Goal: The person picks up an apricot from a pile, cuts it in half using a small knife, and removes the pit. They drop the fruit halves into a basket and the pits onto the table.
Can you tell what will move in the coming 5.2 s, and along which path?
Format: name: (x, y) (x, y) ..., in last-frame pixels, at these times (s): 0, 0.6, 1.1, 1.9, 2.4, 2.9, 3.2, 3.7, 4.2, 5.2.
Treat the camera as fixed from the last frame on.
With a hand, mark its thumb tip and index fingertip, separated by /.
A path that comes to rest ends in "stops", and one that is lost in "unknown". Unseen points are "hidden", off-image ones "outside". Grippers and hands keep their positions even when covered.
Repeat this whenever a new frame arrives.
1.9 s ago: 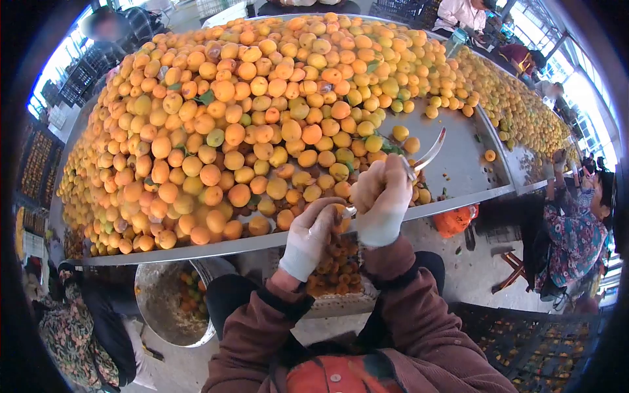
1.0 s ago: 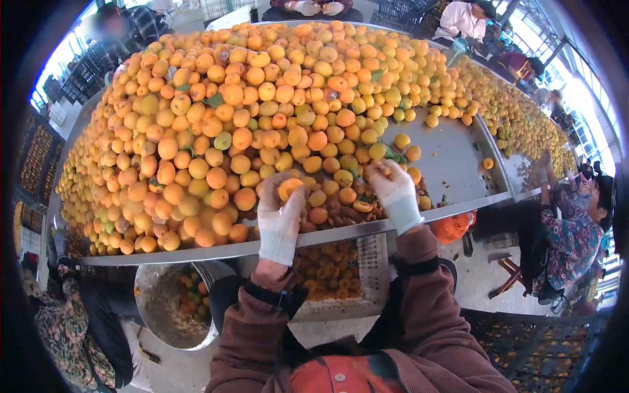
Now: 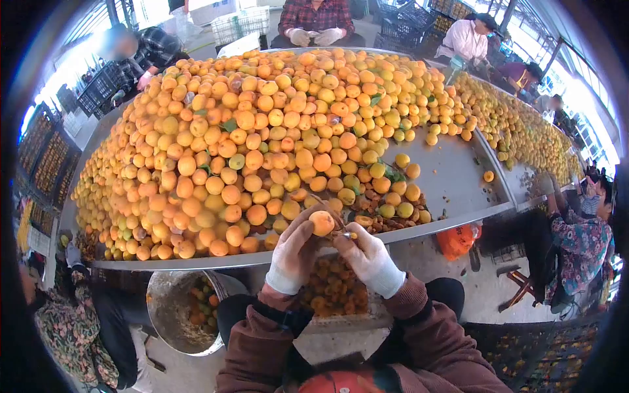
small curved knife: (336, 220) (333, 231) (323, 228) (322, 227) (316, 240) (333, 218) (331, 233) (336, 248) (342, 217) (375, 203)
yellow-orange apricot: (321, 223) (323, 229) (315, 220) (314, 221) (303, 223) (327, 236) (324, 250) (325, 260) (321, 245) (337, 238)
left hand: (315, 227)/(323, 210) (317, 228)/(325, 214) (301, 217)/(322, 213) (312, 224)/(320, 215) (280, 219)/(314, 219) (324, 238)/(332, 231) (326, 255)/(329, 238) (342, 278)/(339, 251) (304, 224)/(324, 224) (331, 238)/(335, 220)
right hand: (340, 243)/(341, 238) (335, 252)/(341, 239) (325, 249)/(332, 237) (322, 246)/(329, 234) (317, 251)/(329, 243) (333, 230)/(344, 230) (324, 245)/(336, 239) (323, 257)/(329, 248) (345, 228)/(350, 232) (360, 217)/(356, 221)

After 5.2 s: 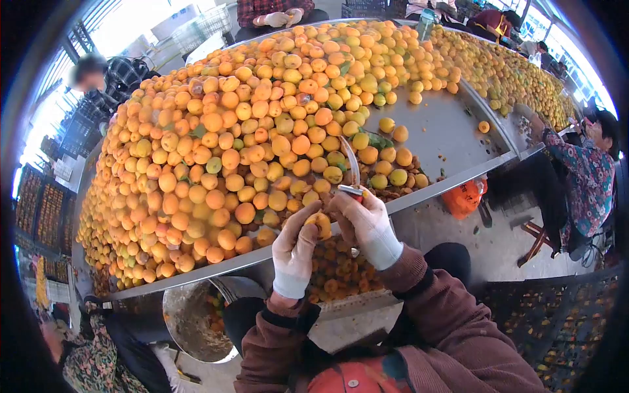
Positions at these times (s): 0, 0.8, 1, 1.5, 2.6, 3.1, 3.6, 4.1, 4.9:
small curved knife: (354, 179) (379, 228) (402, 205) (396, 198) (372, 152) (321, 183) (345, 178) (345, 214) (317, 163)
yellow-orange apricot: (318, 225) (336, 224) (332, 223) (329, 221) (314, 213) (305, 219) (328, 214) (340, 248) hidden
left hand: (311, 226)/(314, 206) (328, 225)/(333, 219) (324, 222)/(327, 217) (319, 220)/(323, 215) (303, 215)/(309, 205) (297, 216)/(297, 206) (262, 202)/(265, 197) (316, 230)/(306, 214) (304, 224)/(301, 214)
right hand: (340, 198)/(337, 202) (337, 216)/(352, 219) (341, 203)/(358, 207) (341, 194)/(356, 200) (342, 170)/(347, 182) (310, 209)/(311, 209) (337, 206)/(328, 205) (343, 235)/(339, 228) (323, 193)/(317, 174)

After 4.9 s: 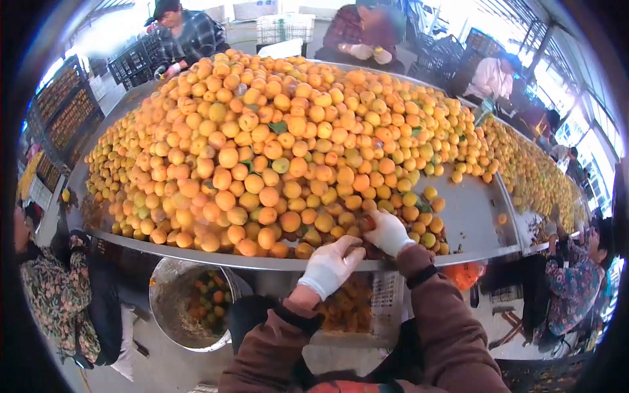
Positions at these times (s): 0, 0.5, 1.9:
small curved knife: (374, 204) (385, 221) (361, 248)
orange apricot: (367, 223) (349, 230) (349, 237)
left hand: (361, 252)/(356, 242) (348, 233)/(351, 219) (347, 244)/(351, 231)
right hand: (370, 231)/(370, 213) (376, 233)/(368, 224) (362, 266)/(366, 265)

